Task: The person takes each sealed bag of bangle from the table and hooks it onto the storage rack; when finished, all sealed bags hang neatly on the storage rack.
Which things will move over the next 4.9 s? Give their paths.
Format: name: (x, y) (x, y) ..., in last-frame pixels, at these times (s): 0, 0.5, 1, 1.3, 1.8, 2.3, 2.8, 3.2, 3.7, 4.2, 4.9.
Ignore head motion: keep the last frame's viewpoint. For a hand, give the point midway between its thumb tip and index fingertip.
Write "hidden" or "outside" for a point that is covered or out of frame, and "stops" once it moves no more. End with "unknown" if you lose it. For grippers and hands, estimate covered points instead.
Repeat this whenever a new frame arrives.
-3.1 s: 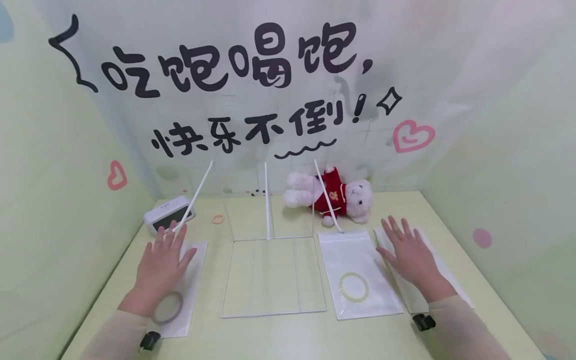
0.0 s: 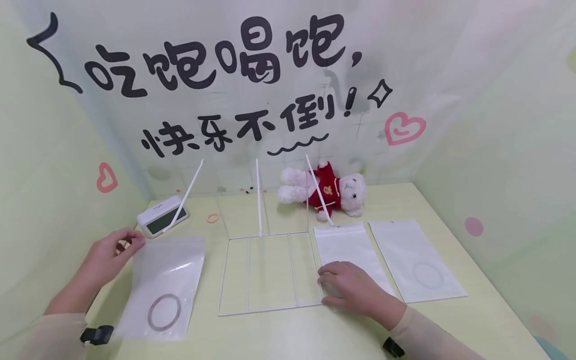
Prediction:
sealed bag with brown bangle: (165, 287) (170, 278) (175, 254) (174, 266) (169, 263) (171, 259) (170, 250) (184, 233) (193, 222) stops
left hand: (141, 243) (140, 235) (129, 231) (129, 232) (113, 236) (122, 221) (131, 214) (141, 202) (149, 193) (141, 209) (213, 290)

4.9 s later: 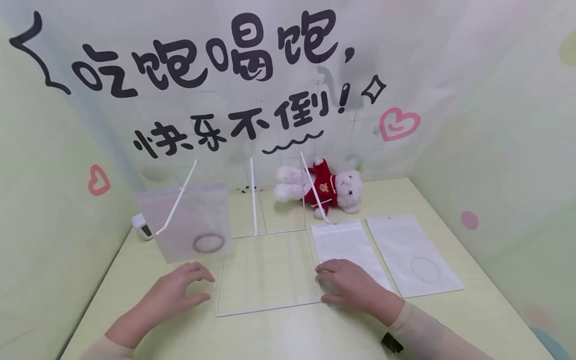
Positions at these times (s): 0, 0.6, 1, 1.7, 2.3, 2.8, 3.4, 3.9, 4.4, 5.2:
sealed bag with yellow-green bangle: (347, 254) (347, 254) (347, 254) (347, 254) (349, 262) (346, 262) (344, 262) (337, 263) (320, 254) (279, 259)
left hand: (209, 291) (218, 304) stops
right hand: (322, 291) (322, 289) (332, 261) (356, 223) (356, 223) (358, 223) (358, 225) (357, 222) (346, 231) (297, 227)

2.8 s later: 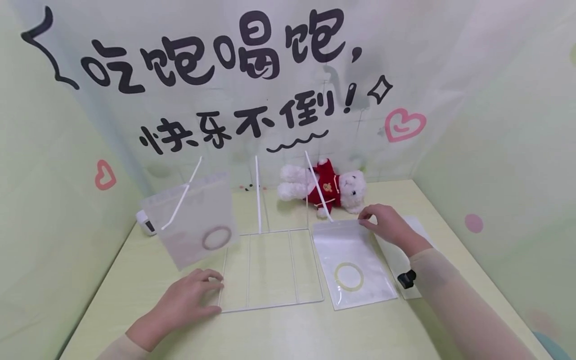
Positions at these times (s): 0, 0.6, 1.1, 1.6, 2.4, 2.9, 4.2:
sealed bag with yellow-green bangle: (351, 262) (349, 262) (343, 262) (326, 253) (284, 259) (286, 250) (263, 229)
right hand: (362, 223) (362, 225) (362, 223) (351, 231) (303, 225) (292, 210) (330, 189)

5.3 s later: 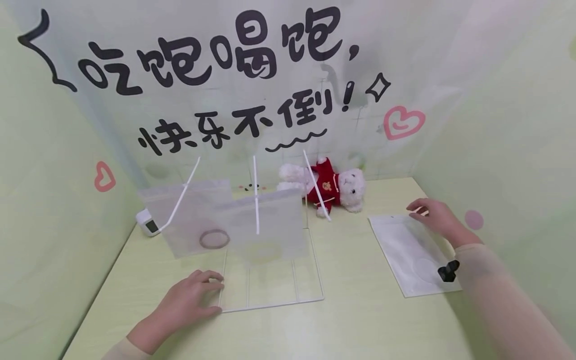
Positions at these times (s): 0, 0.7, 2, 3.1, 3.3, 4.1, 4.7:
sealed bag with pale bangle: (414, 254) (414, 254) (406, 259) (384, 269) (375, 272) (353, 260) (350, 247)
right hand: (412, 213) (418, 220) (419, 218) (409, 227) (402, 231) (371, 225) (368, 207)

